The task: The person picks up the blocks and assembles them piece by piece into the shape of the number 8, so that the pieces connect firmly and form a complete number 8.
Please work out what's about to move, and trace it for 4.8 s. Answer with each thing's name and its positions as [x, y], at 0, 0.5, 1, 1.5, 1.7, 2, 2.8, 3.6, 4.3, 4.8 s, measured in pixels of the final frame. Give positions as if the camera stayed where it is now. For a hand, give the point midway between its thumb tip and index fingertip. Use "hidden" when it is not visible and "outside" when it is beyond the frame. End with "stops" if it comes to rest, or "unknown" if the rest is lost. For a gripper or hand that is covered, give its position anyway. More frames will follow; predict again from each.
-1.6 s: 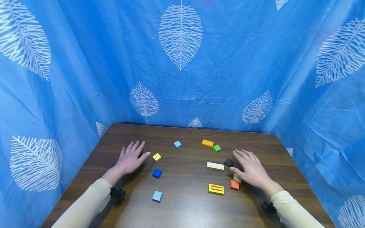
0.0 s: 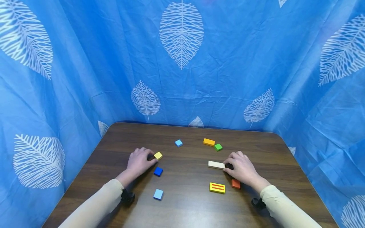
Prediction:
long cream rectangular block: [217, 165] [217, 165] [211, 165] [199, 164] stops
yellow square block: [158, 155] [158, 155] [159, 155] [161, 155] [165, 154] [175, 155] [185, 155] stops
left hand: [155, 158] [156, 158] [157, 158] [159, 157] [163, 156] [173, 156] [183, 156] stops
right hand: [226, 169] [226, 169] [220, 168] [207, 166] [206, 166] stops

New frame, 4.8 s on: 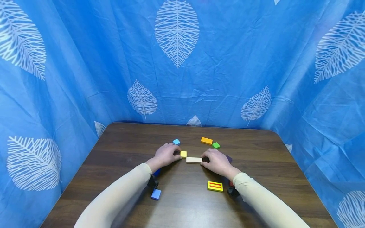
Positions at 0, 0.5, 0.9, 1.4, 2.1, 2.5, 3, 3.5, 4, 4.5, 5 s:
dark blue square block: [156, 173] [156, 173] [156, 173] [156, 173] [156, 173] [156, 171] [156, 171] [159, 169] [172, 164] [179, 164] [181, 167]
left hand: [182, 155] [178, 152] [171, 152] [157, 164] [154, 170] [155, 171] [155, 171] [159, 169] [172, 165] [178, 166] [180, 168]

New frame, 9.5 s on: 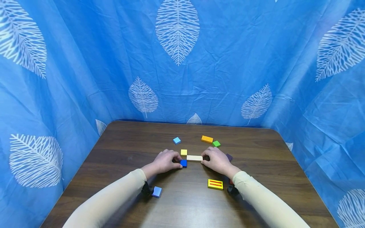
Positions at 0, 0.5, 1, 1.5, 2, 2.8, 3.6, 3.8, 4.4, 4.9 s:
dark purple square block: [229, 157] [229, 157] [229, 157] [229, 157] [229, 157] [228, 158] [228, 157] [228, 157] [219, 154] [209, 153]
right hand: [203, 161] [205, 160] [214, 155] [223, 154] [232, 156] [233, 160] [233, 161] [233, 160] [223, 156] [213, 154]

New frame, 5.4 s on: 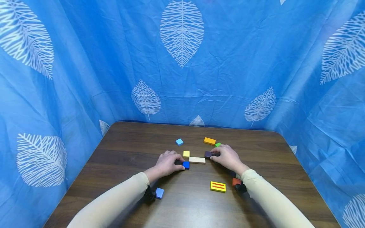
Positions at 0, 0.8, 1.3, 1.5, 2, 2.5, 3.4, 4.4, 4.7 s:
right hand: [212, 156] [211, 157] [211, 157] [211, 157] [211, 157] [211, 157] [212, 157] [223, 156] [229, 159]

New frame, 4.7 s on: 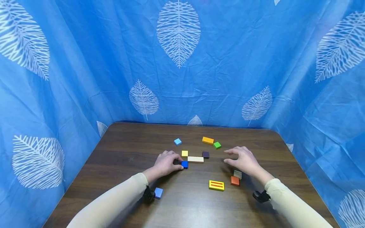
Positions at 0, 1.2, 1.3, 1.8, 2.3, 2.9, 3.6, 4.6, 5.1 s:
cream wooden square block: [238, 174] [238, 174] [238, 174] [238, 174] [238, 174] [237, 173] [234, 166] [215, 164] [211, 164]
right hand: [227, 158] [241, 174] [242, 175] [242, 176] [242, 176] [241, 177] [238, 167] [220, 165] [215, 165]

